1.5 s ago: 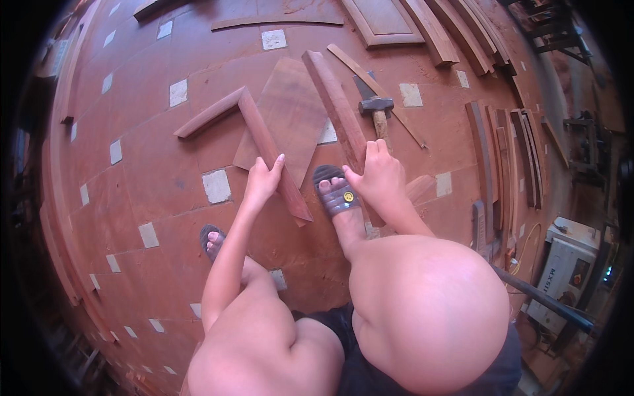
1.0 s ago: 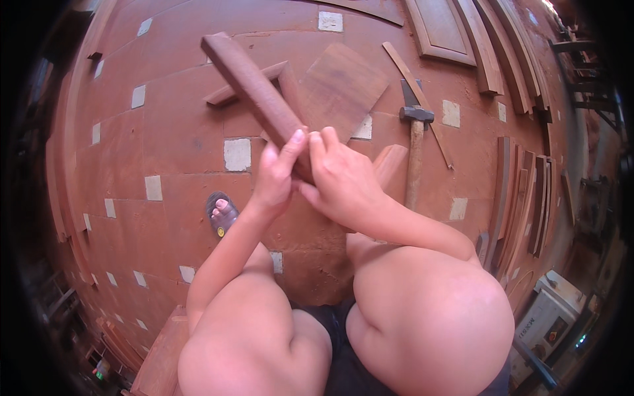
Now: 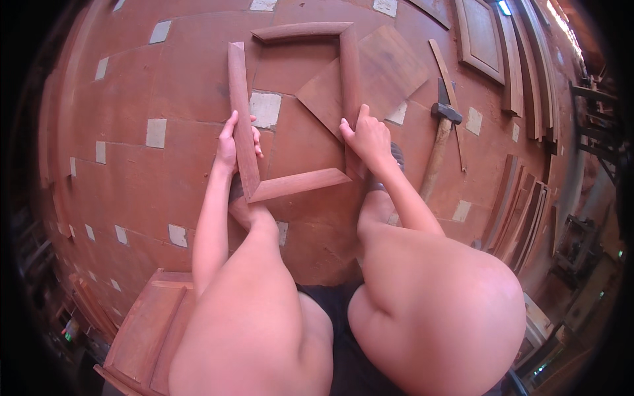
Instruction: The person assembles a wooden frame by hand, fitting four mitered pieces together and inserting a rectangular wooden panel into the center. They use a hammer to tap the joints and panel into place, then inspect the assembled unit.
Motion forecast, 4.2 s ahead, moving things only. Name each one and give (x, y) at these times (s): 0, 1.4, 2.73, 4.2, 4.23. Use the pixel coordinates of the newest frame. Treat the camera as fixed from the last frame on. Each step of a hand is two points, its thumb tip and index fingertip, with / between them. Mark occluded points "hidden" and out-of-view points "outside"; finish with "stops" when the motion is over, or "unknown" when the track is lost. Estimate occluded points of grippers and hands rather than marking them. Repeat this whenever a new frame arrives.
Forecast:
L-shaped mitered wooden frame half: (244, 139) (146, 184) (113, 220) (126, 258) (128, 258)
L-shaped mitered wooden frame half: (351, 87) (370, 86) (333, 103) (318, 120) (318, 120)
left hand: (235, 111)/(256, 120) (106, 172)/(124, 169) (102, 213)/(111, 208) (96, 253)/(105, 255) (98, 253)/(106, 256)
right hand: (345, 121)/(364, 117) (359, 134)/(364, 115) (324, 139)/(327, 136) (281, 211)/(278, 204) (299, 185)/(297, 176)

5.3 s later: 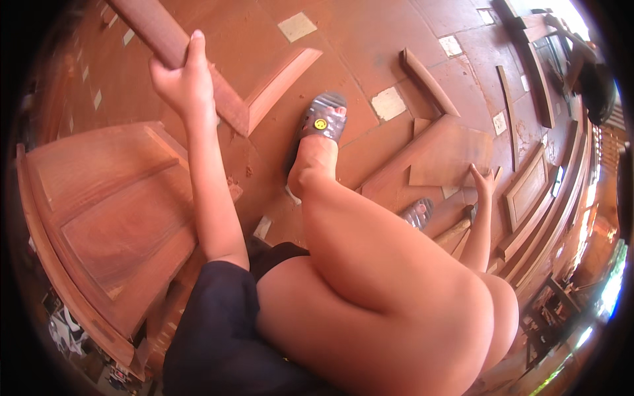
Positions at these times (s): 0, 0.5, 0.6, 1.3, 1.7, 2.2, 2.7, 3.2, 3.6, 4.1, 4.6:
L-shaped mitered wooden frame half: (183, 57) (196, 57) (214, 54) (241, 58) (276, 47) (322, 69) (303, 73) (337, 72) (256, 35) (274, 51) (283, 57)
rectangular wooden panel: (451, 156) (447, 159) (454, 165) (492, 190) (506, 203) (480, 174) (498, 195) (519, 212) (485, 142) (466, 149) (449, 146)
left hand: (197, 35)/(178, 44) (214, 39)/(194, 41) (230, 40)/(212, 41) (268, 44)/(239, 37) (321, 56)/(278, 35) (357, 84)/(317, 62) (339, 77)/(301, 60) (366, 81)/(331, 62) (308, 35)/(266, 32) (311, 45)/(282, 45) (308, 44)/(279, 41)
right hand: (469, 165)/(488, 168) (468, 174)/(476, 185) (478, 179)/(482, 192) (520, 207)/(516, 216) (516, 218)/(514, 230) (497, 203)/(499, 218) (525, 207)/(524, 225) (541, 233)/(545, 245) (503, 157)/(514, 159) (472, 185)/(476, 170) (443, 208)/(450, 180)

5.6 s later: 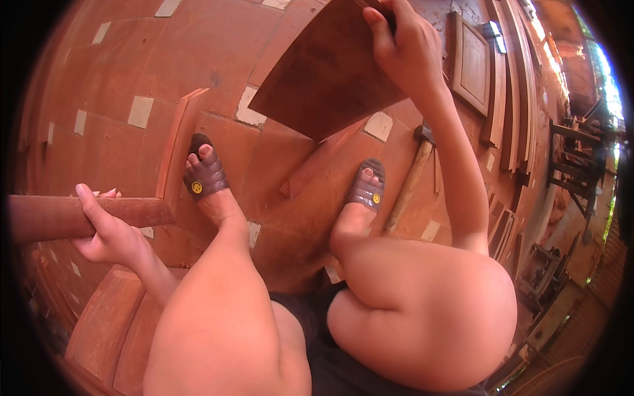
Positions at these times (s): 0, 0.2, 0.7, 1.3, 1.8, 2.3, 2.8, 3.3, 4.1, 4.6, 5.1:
L-shaped mitered wooden frame half: (89, 216) (95, 212) (125, 180) (129, 175) (133, 165) (143, 151) (193, 96) (204, 107) (242, 112) (249, 116) (270, 116)
L-shaped mitered wooden frame half: (332, 147) (332, 147) (332, 147) (346, 133) (397, 116) (393, 103) (414, 98) stops
rectangular wooden panel: (332, 71) (329, 67) (305, 112) (312, 120) (312, 120) (312, 120) (312, 120) (300, 115) (320, 115) (323, 115) (394, 110)
left hand: (83, 183)/(83, 193) (89, 177)/(88, 187) (127, 146)/(108, 157) (133, 143)/(115, 156) (126, 132)/(124, 141) (140, 112)/(132, 117) (216, 65)/(211, 74) (221, 81)/(215, 89) (250, 100)/(235, 104) (255, 104)/(244, 112) (274, 101)/(265, 105)
right hand: (377, 20)/(381, 17) outside/(360, 3) (314, 65)/(336, 55) (345, 120)/(368, 126) (387, 105)/(403, 104) (389, 95)/(401, 91) (305, 107)/(332, 79) (301, 122)/(321, 85) (309, 138)/(320, 141) (308, 131)/(313, 134) (411, 109)/(415, 109)

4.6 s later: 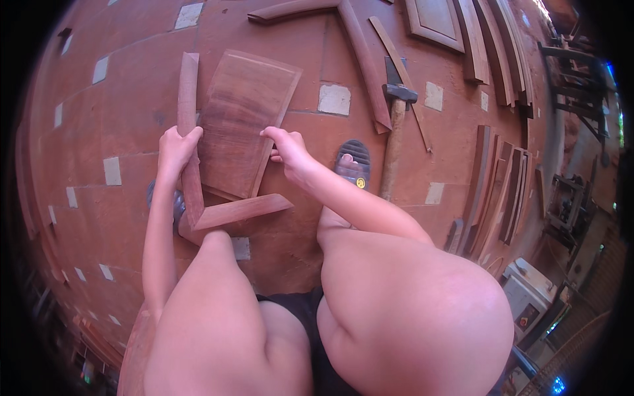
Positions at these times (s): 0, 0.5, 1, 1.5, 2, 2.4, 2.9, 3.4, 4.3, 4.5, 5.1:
L-shaped mitered wooden frame half: (187, 148) (207, 139) (218, 60) (218, 60) (218, 60) (218, 60) hidden hidden hidden hidden hidden
L-shaped mitered wooden frame half: (365, 57) (365, 57) (365, 57) (364, 63) (352, 71) (338, 104) (322, 118) (312, 124) stops
rectangular wooden panel: (245, 123) (328, 83) (328, 128) (268, 151) (254, 147) (247, 157) (247, 159) (246, 161) (249, 158) stops
left hand: (200, 128)/(195, 138) (218, 117)/(213, 123) (249, 106)/(250, 113) (228, 124)/(225, 113) (218, 131)/(224, 121) (212, 138)/(221, 129) (209, 138)/(215, 130) (216, 141)/(219, 131) (217, 138)/(220, 128) (217, 138)/(221, 127) (216, 130)/(220, 122)
right hand: (261, 132)/(274, 130) (363, 70)/(370, 68) (361, 106)/(354, 108) (362, 80)/(377, 78) (353, 75)/(356, 84) (355, 103)/(342, 111) (331, 122)/(332, 123) (317, 136)/(324, 131) (312, 139)/(310, 127) stops

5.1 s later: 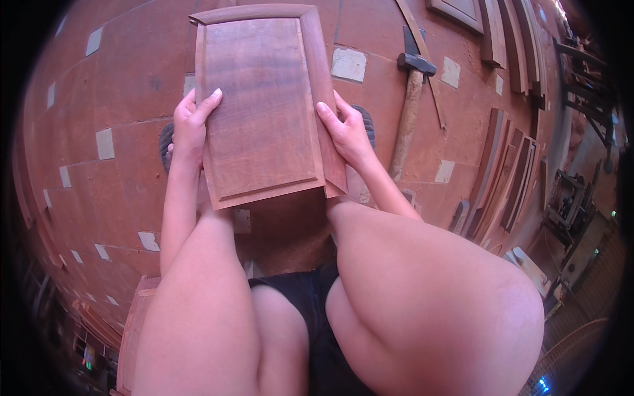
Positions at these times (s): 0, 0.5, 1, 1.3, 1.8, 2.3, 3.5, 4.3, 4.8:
L-shaped mitered wooden frame half: (225, 8) (225, 8) (225, 8) (225, 8) (225, 8) (225, 8) (225, 8) (225, 8) (216, 87)
L-shaped mitered wooden frame half: (321, 87) (320, 86) (318, 84) (317, 84) (321, 81) (318, 79) (322, 85) (355, 54) (350, 37)
rectangular wooden panel: (258, 109) (256, 107) (254, 101) (255, 100) (260, 99) (258, 96) (261, 96) (291, 60) (293, 46)
left hand: (217, 92)/(221, 84) (219, 88)/(223, 82) (221, 82)/(224, 79) (220, 80)/(224, 77) (226, 100)/(228, 93) (228, 97)/(227, 87) (226, 78)/(209, 57) (202, 63)/(189, 68) (233, 103)/(213, 94)
right hand: (319, 105)/(320, 89) (313, 105)/(316, 89) (313, 103)/(316, 86) (311, 103)/(314, 85) (320, 97)/(320, 83) (319, 94)/(316, 84) (312, 106)/(315, 88) (361, 62)/(349, 61) (339, 56)/(341, 53)

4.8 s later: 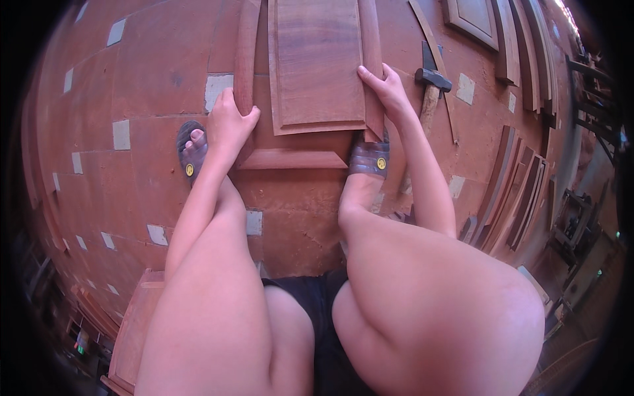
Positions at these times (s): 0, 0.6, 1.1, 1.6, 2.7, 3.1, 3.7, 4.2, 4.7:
L-shaped mitered wooden frame half: (244, 89) (247, 106) (234, 110) (240, 113) (243, 108) (242, 112) stops
L-shaped mitered wooden frame half: (371, 49) (367, 54) (375, 56) (378, 57) (378, 75) (380, 76) (382, 79) (378, 84) (376, 84)
rectangular wooden panel: (316, 54) (311, 57) (313, 57) (312, 60) (315, 82) (316, 84) (318, 91) stops
left hand: (254, 106)/(235, 95) (243, 88)/(243, 90) (219, 83)/(238, 89) (227, 92)/(246, 96) (228, 86)/(243, 85) (228, 88)/(241, 88) (232, 88)/(245, 92) (237, 89)/(248, 93) (233, 89)/(248, 97)
right hand: (360, 68)/(362, 65) (366, 60)/(360, 64) (374, 57)/(364, 62) (374, 48)/(369, 57) (374, 77)/(370, 80) (377, 80)/(373, 82) (380, 89)/(373, 88) (376, 89)/(369, 89) (374, 89)/(367, 92)

